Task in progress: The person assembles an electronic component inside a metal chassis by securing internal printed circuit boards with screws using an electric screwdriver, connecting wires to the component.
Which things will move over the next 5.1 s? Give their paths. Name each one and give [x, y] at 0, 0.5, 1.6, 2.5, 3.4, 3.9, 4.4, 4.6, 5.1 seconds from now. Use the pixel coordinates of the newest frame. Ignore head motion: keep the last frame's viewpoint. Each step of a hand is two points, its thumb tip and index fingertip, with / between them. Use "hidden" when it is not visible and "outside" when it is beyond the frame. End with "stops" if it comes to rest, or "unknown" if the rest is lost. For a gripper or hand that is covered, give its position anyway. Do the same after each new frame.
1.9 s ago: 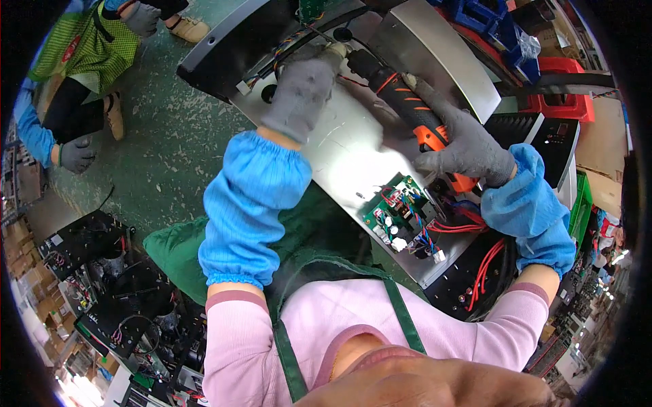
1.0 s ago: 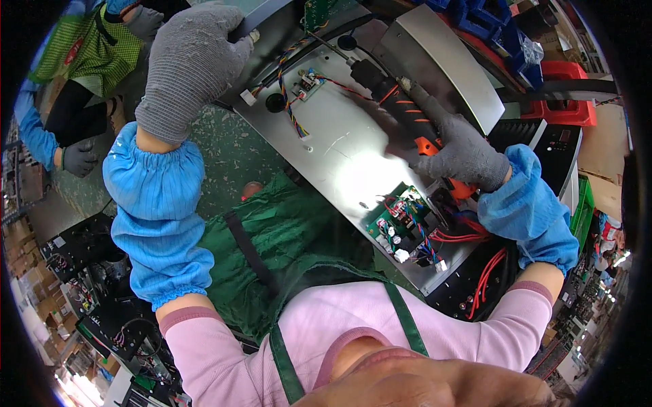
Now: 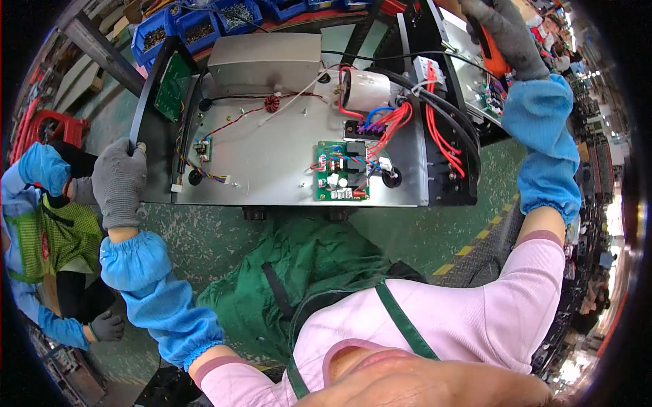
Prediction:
orange and black electric screwdriver: [491, 49] [482, 40] hidden [438, 1] [435, 3] [505, 5] [487, 64] [473, 57] [469, 36]
metal chassis with black end panels: [301, 137] [303, 134] [232, 188] [227, 172] [147, 204] stops
metal chassis with black end panels: [469, 76] [469, 76] [469, 76] [469, 76] [471, 86] [475, 91] [438, 85] [427, 77] [405, 79]
left hand: [142, 139]/[130, 147] [137, 158]/[126, 163] [179, 218]/[142, 221] [391, 146]/[388, 153] [450, 59]/[436, 47] [453, 100]/[451, 68] [403, 106]/[396, 72] [388, 102]/[380, 67] [453, 18]/[428, 19]
right hand: outside [454, 30]/[467, 4] [522, 10]/outside [440, 16]/[431, 1] [441, 23]/[432, 9] [498, 15]/[499, 2] [484, 53]/[478, 40] [471, 46]/[468, 31] [463, 62]/[464, 7]

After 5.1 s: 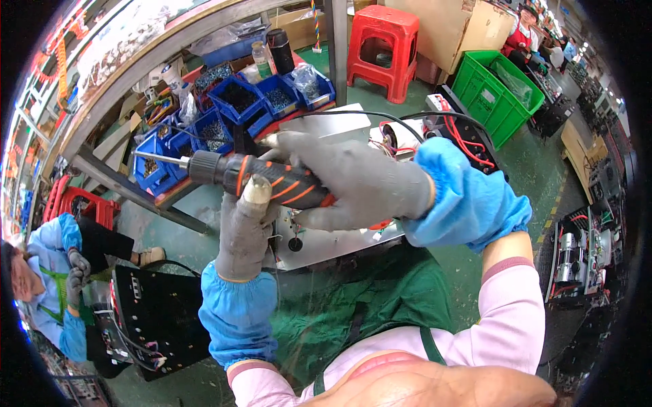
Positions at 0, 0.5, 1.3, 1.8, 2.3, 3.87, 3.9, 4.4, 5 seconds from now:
orange and black electric screwdriver: [285, 185] [331, 118] [281, 142] [292, 152] [319, 165] [339, 214] stops
green display circuit board: hidden hidden hidden outside [388, 56] [337, 192] [337, 195] [320, 168] [258, 153]
left hand: [255, 178]/[275, 162] [288, 131]/[304, 135] [270, 116]/[278, 131] [285, 119]/[289, 129] [324, 131]/[321, 145] [302, 219]/[316, 212] [298, 220]/[318, 212] [278, 209]/[292, 201] [287, 202]/[280, 205]
right hand: [309, 208]/[285, 133] [322, 141]/[331, 100] outside outside [429, 53]/[415, 60] [362, 149]/[329, 159] [362, 152]/[326, 160] [368, 143]/[291, 132] [260, 173]/[247, 134]

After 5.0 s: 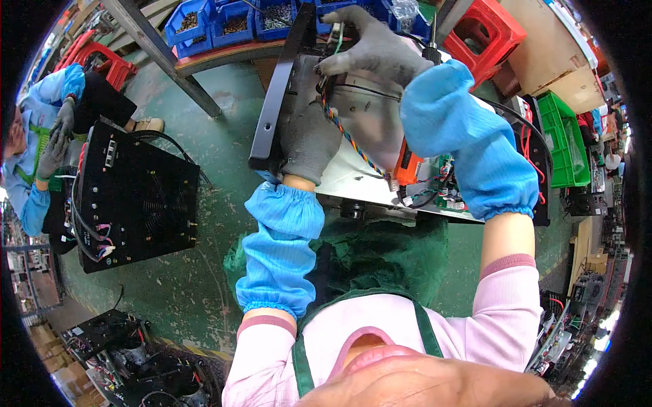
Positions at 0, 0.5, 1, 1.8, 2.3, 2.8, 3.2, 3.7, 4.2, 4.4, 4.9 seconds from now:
orange and black electric screwdriver: [407, 163] [407, 163] [407, 163] [407, 163] [407, 163] [407, 163] [418, 117] [467, 142] [449, 206] [449, 205] [451, 200]
green display circuit board: [335, 43] [310, 56] [304, 61] [319, 50] [312, 53] [314, 61] stops
small brass screws: hidden hidden hidden hidden hidden hidden [339, 144] [344, 115] [334, 138] [336, 138] [345, 122]
left hand: [330, 117]/[320, 116] [332, 117]/[316, 104] [334, 121]/[317, 108] [332, 130]/[317, 112] [331, 128]/[319, 112] [322, 123]/[319, 114] [306, 116]/[340, 107] [318, 124]/[332, 115] [311, 117]/[332, 103] [318, 119]/[338, 107] [329, 122]/[340, 115]
right hand: [326, 65]/[329, 19] [312, 81]/[310, 26] [310, 87]/[309, 35] [288, 89]/[301, 57] [299, 85]/[310, 44] [336, 74]/[343, 49] [406, 127]/[419, 112] [483, 198]/[471, 115] [470, 257]/[455, 181] [470, 259]/[456, 180] [467, 258]/[460, 178]

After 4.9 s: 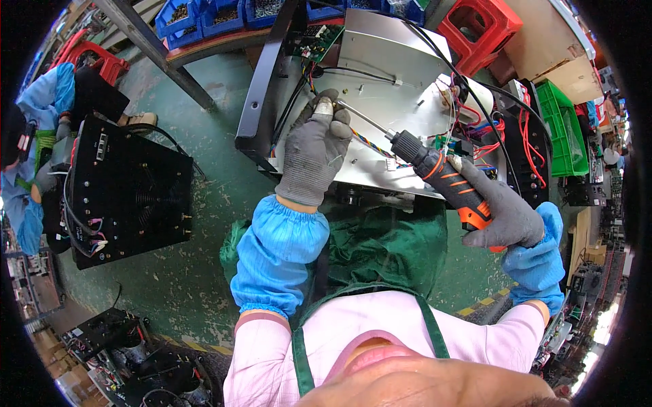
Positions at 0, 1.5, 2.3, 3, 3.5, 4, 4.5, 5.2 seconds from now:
orange and black electric screwdriver: [449, 183] [448, 159] [415, 2] [400, 11] [420, 28] [425, 39] [430, 31] [427, 33]
green display circuit board: [314, 43] [316, 38] [318, 42] [299, 47] [285, 50] [292, 43] [308, 47] [287, 46]
left hand: [322, 105]/[332, 97] [306, 80]/[325, 87] [328, 71]/[300, 77] [303, 72]/[291, 83] [290, 77]/[283, 83] [297, 72]/[287, 78] [304, 83]/[291, 80] [293, 67]/[282, 78]
right hand: [468, 243]/[458, 160] [473, 222]/[447, 134] [438, 42]/outside [424, 49]/outside [452, 66]/[404, 11] [461, 78]/[413, 27] [470, 64]/[418, 20] [468, 74]/[415, 19]

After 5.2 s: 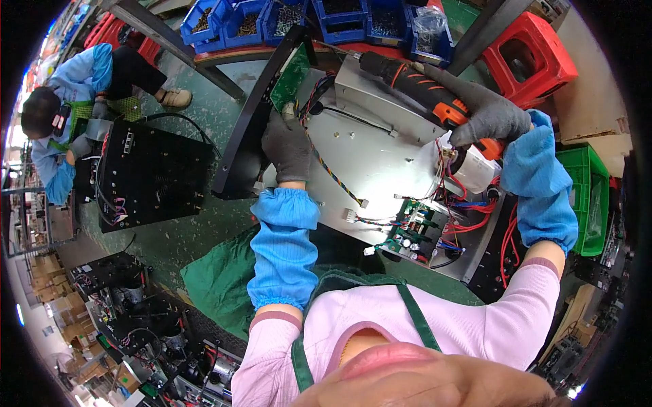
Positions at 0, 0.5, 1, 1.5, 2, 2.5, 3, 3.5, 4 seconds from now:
orange and black electric screwdriver: [426, 93] [422, 94] [413, 91] [414, 93] [415, 91] [412, 89] [416, 86] [420, 86] [434, 90]
green display circuit board: [290, 79] [294, 79] [294, 79] [294, 79] [294, 79] [292, 80] [294, 79] [292, 79] [301, 90]
left hand: [291, 103]/[285, 108] [293, 108]/[288, 107] [292, 109]/[289, 107] [291, 111]/[291, 109] [291, 113]/[291, 109] [291, 111]/[291, 108] [294, 116]/[295, 110] [294, 113]/[293, 108] [291, 124]/[291, 117]
right hand: [459, 150]/[423, 68] [447, 148]/[419, 72] [448, 141]/[409, 64] [443, 146]/[408, 65] [442, 141]/[410, 64] [445, 135]/[407, 59] [449, 128]/[411, 62] [455, 129]/[414, 63] [469, 143]/[428, 59]

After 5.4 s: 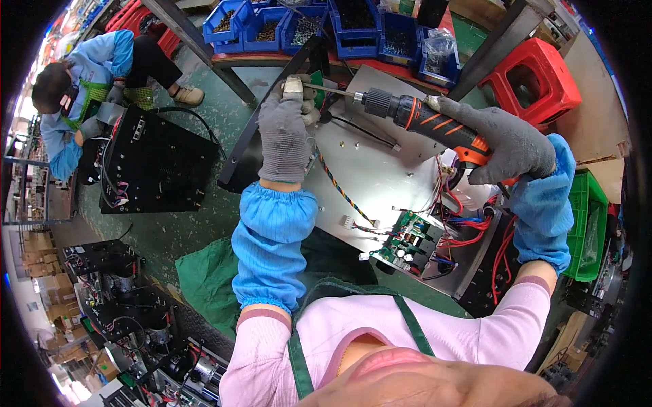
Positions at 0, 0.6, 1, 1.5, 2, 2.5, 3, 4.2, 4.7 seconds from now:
orange and black electric screwdriver: [440, 128] [448, 118] [453, 109] [453, 105] [449, 102] [449, 91] [447, 102] [419, 101] [422, 97]
green display circuit board: [316, 90] [316, 90] [307, 96] [319, 96] [317, 89] [310, 90] [303, 86] [301, 87] [298, 87]
left hand: [294, 85]/[303, 78] [290, 139]/[286, 133] [295, 118]/[283, 117] [308, 128]/[302, 118] [310, 120]/[304, 107] [312, 120]/[302, 105] [305, 114]/[294, 111] [296, 114]/[289, 116] [297, 118]/[290, 114]
right hand: [479, 167]/[436, 97] [470, 183]/[440, 87] [480, 155]/[448, 78] [478, 156]/[448, 82] [480, 155]/[449, 81] [475, 140]/[451, 66] [474, 148]/[447, 75] [445, 135]/[418, 77] [439, 127]/[419, 77]

